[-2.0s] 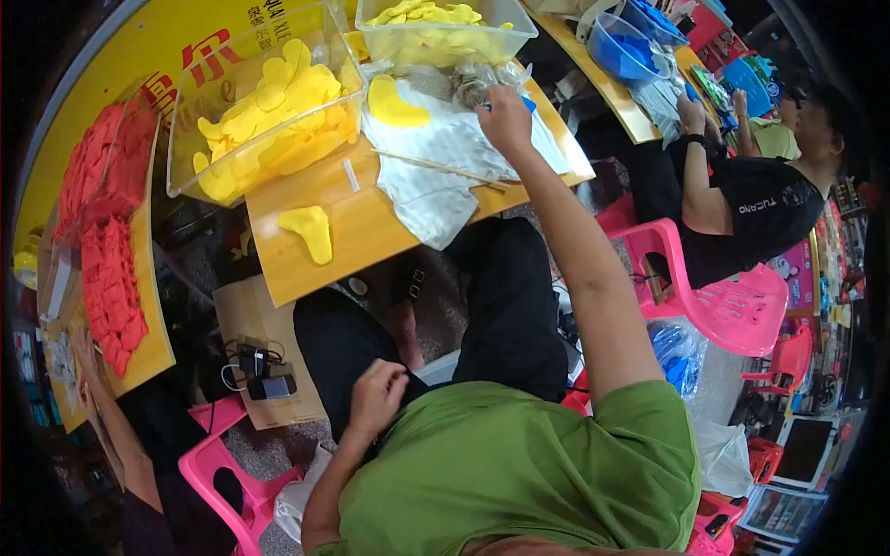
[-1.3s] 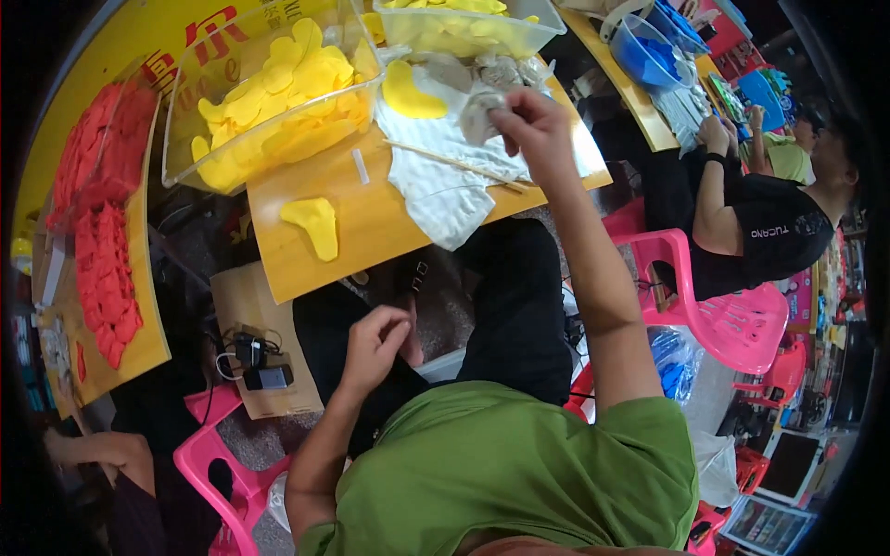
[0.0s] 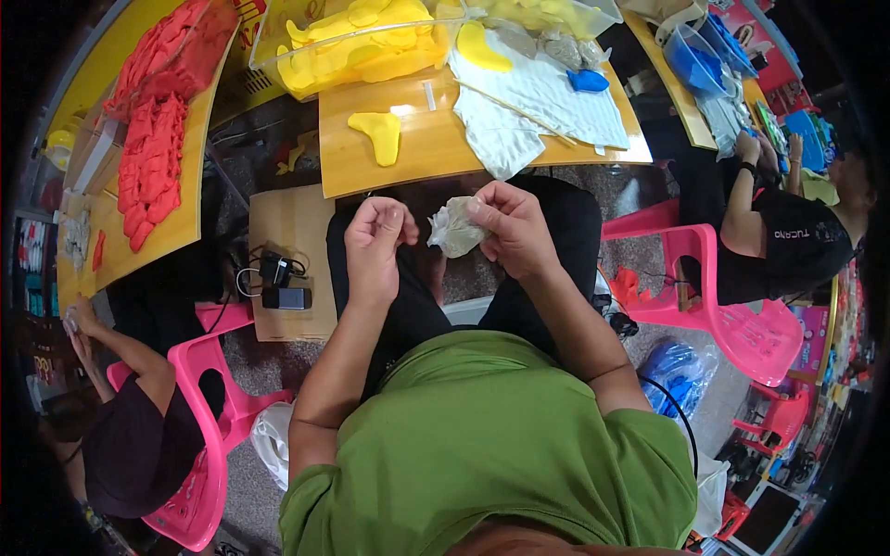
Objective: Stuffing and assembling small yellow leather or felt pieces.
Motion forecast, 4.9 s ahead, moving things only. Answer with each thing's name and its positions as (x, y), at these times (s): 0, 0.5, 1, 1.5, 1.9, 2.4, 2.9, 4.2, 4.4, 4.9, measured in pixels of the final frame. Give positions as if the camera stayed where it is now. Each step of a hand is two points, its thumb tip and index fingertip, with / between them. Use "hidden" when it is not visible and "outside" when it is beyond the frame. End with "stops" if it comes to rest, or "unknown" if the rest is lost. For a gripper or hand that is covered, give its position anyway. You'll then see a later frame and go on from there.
small clear packet of beige filling: (456, 227) (436, 234) (434, 243) (424, 248) (433, 232) (447, 243) (448, 252) (451, 266) (447, 270) (447, 250)
left hand: (400, 208)/(403, 207) (399, 219)/(401, 218) (400, 220)/(410, 213) (395, 220)/(409, 225) (400, 226)/(405, 225) (425, 261)/(431, 226) (426, 257)/(429, 241) (438, 263)/(445, 240) (436, 264)/(435, 253) (409, 262)/(430, 246)
right hand: (470, 203)/(474, 211) (459, 219)/(456, 220) (444, 235)/(448, 227) (430, 270)/(435, 251) (441, 253)/(446, 214) (469, 243)/(457, 205) (466, 262)/(459, 219) (466, 260)/(464, 255) (457, 264)/(451, 250) (471, 243)/(468, 235)

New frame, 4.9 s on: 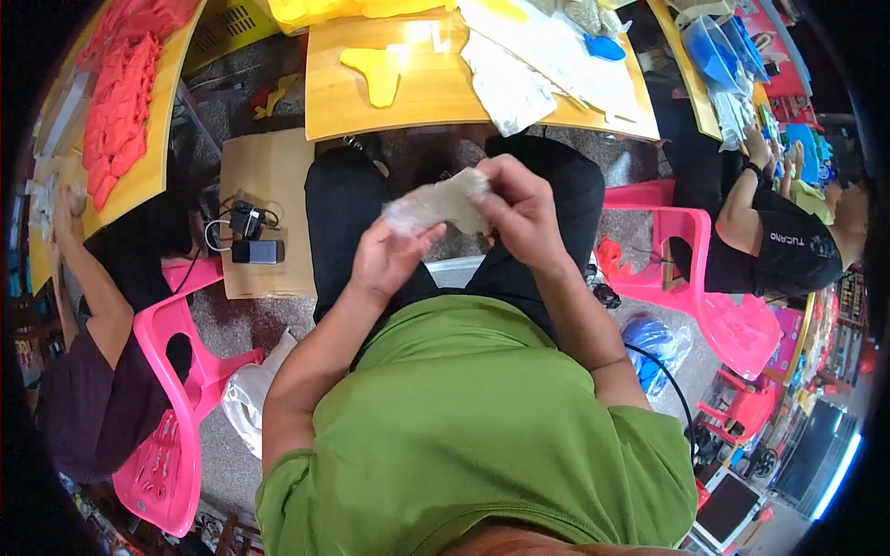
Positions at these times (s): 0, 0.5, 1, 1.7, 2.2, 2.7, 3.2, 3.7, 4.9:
small clear packet of beige filling: (442, 204) (436, 234) (440, 225) (446, 223) (448, 220) (435, 224) (425, 225) (430, 223) (431, 232)
left hand: (397, 216)/(421, 198) (387, 198)/(436, 200) (413, 216)/(417, 206) (429, 227)/(427, 202) (428, 225)/(420, 186) (425, 221)/(433, 199) (420, 216)/(415, 203) (430, 231)/(435, 206) (417, 217)/(417, 207)
right hand: (473, 199)/(470, 190) (466, 219)/(456, 215) (457, 229)/(455, 217) (454, 218)/(463, 208) (462, 206)/(470, 202) (466, 224)/(457, 213) (446, 224)/(446, 220) (451, 229)/(450, 229) (463, 246)/(461, 242)

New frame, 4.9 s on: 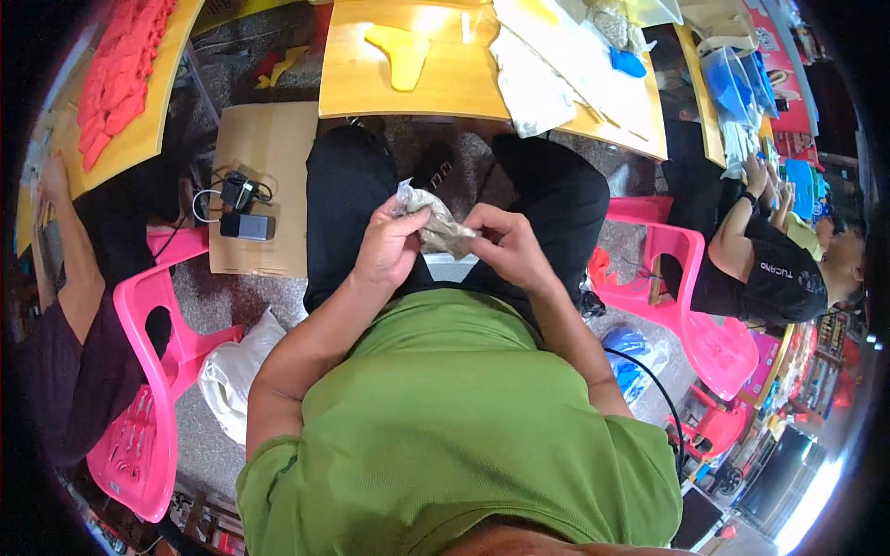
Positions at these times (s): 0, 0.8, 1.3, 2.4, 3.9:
small clear packet of beige filling: (438, 224) (442, 225) (449, 216) (462, 178) (478, 162)
yellow boomerang-shaped felt piece: (402, 50) (402, 50) (402, 50) (402, 50) (434, 53)
left hand: (425, 207)/(426, 196) (440, 217)/(435, 206) (445, 214)/(437, 179) (431, 97)/(413, 98) (453, 76)/(433, 55)
right hand: (470, 242)/(468, 238) (448, 249)/(449, 227) (445, 234)/(454, 219) (468, 190)/(465, 179) (469, 178)/(469, 165)

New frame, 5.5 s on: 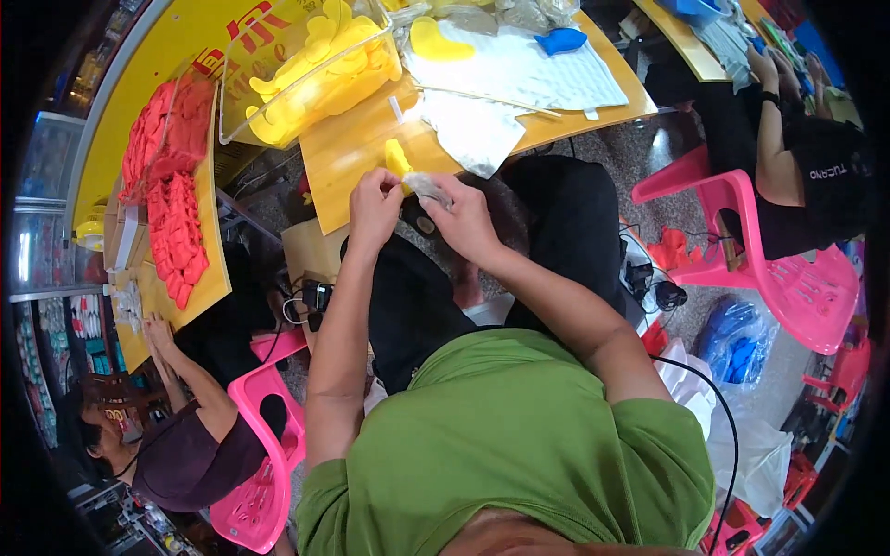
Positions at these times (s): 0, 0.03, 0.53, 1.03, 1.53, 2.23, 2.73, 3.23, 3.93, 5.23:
small clear packet of beige filling: (428, 188) (426, 189) (410, 184) (416, 192) (422, 193) (437, 195) (447, 190) (448, 192) (445, 201) (435, 214)
yellow boomerang-shaped felt piece: (398, 161) (397, 161) (399, 159) (401, 162) (408, 163) (417, 169) (432, 166) (412, 165) (400, 186) (414, 186)
left hand: (396, 188)/(394, 186) (395, 188)/(394, 186) (397, 190)/(394, 187) (399, 193)/(397, 191) (399, 191)/(399, 187) (404, 190)/(400, 189) (422, 192)/(417, 188) (426, 192)/(420, 189) (418, 209)/(416, 210) (414, 201)/(413, 209)
right hand: (423, 202)/(423, 182) (422, 202)/(422, 182) (423, 200)/(416, 183) (426, 198)/(421, 187) (419, 197)/(419, 174) (431, 196)/(431, 187) (440, 188)/(437, 181) (439, 187)/(436, 183) (429, 207)/(431, 199) (438, 217)/(434, 205)

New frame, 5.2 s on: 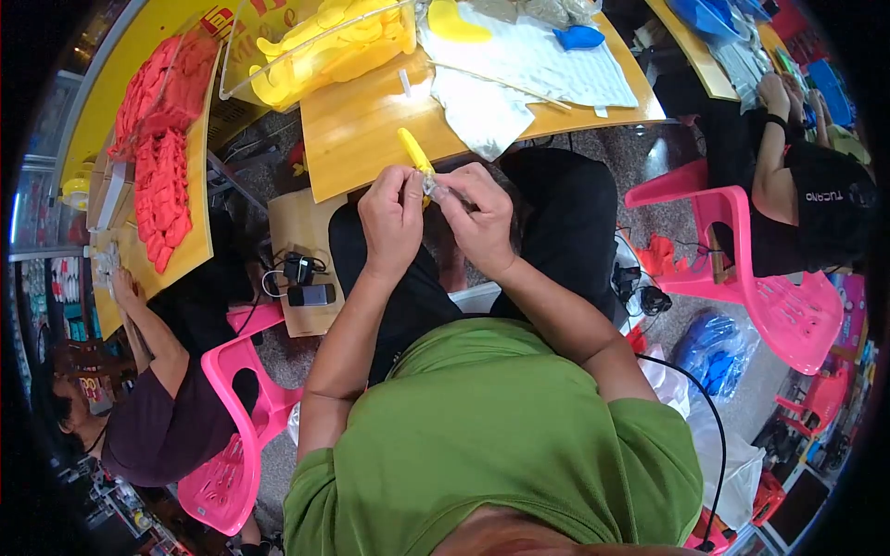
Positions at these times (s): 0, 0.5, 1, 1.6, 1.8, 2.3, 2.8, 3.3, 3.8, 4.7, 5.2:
small clear packet of beige filling: (437, 189) (455, 192) (437, 207) (447, 201) (448, 219) (443, 227) (448, 234) (456, 242) (454, 231) (442, 245) (451, 252)
yellow boomerang-shaped felt piece: (419, 158) (414, 171) (405, 175) (417, 176) (424, 177) (422, 183) (430, 197) (430, 205) (424, 208) (407, 214) (421, 239)
left hand: (416, 174)/(414, 182) (430, 188)/(418, 192) (418, 192)/(408, 197) (430, 197)/(419, 202) (433, 198)/(421, 198) (419, 200)/(424, 196) (433, 217)/(430, 192) (439, 222)/(438, 204) (439, 229)/(438, 218) (424, 210)/(440, 194) (408, 219)/(411, 204)
right hand: (439, 193)/(437, 180) (439, 183)/(445, 179) (434, 195)/(429, 186) (436, 190)/(441, 181) (440, 186)/(443, 185) (439, 200)/(439, 192) (445, 199)/(449, 192) (443, 209)/(440, 208) (438, 205)/(439, 193) (424, 228)/(422, 208) (433, 229)/(430, 224)

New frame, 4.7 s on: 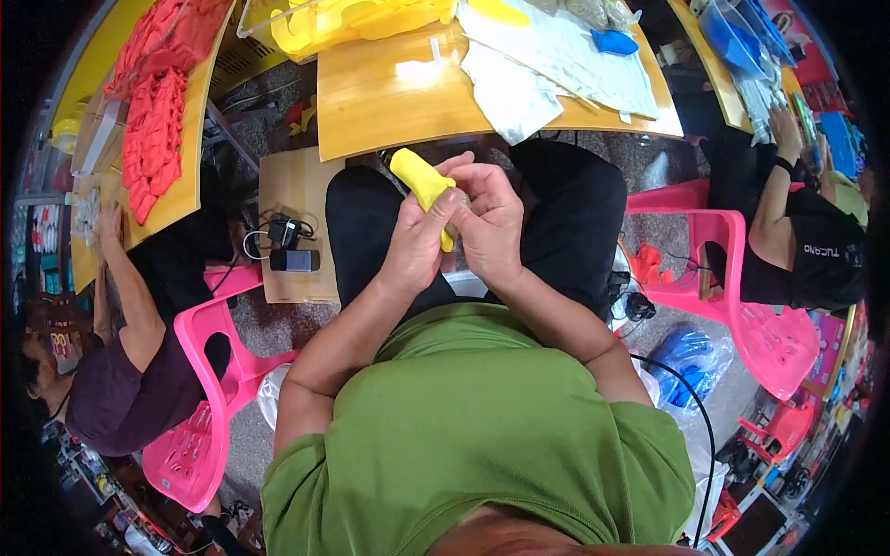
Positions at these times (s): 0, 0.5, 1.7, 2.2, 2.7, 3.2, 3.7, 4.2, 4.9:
small clear packet of beige filling: (458, 222) (465, 232) (449, 206) (454, 212) (456, 231) (451, 244) (436, 239) (435, 245) (430, 223)
yellow boomerang-shaped felt piece: (427, 185) (435, 214) (416, 196) (423, 206) (419, 207) (417, 217) (424, 213) (417, 218) (422, 199)
left hand: (447, 183)/(463, 169) (426, 190)/(429, 176) (431, 188)/(439, 175) (439, 213)/(429, 187) (438, 210)/(435, 192) (438, 227)/(432, 206) (421, 221)/(431, 206) (423, 227)/(434, 208) (411, 205)/(420, 194)
right hand: (441, 202)/(442, 180) (449, 204)/(447, 199) (457, 215)/(445, 197) (462, 225)/(449, 213) (458, 234)/(454, 213) (451, 220)/(453, 212) (451, 210)/(458, 205) (446, 223)/(449, 217) (459, 221)/(466, 217)

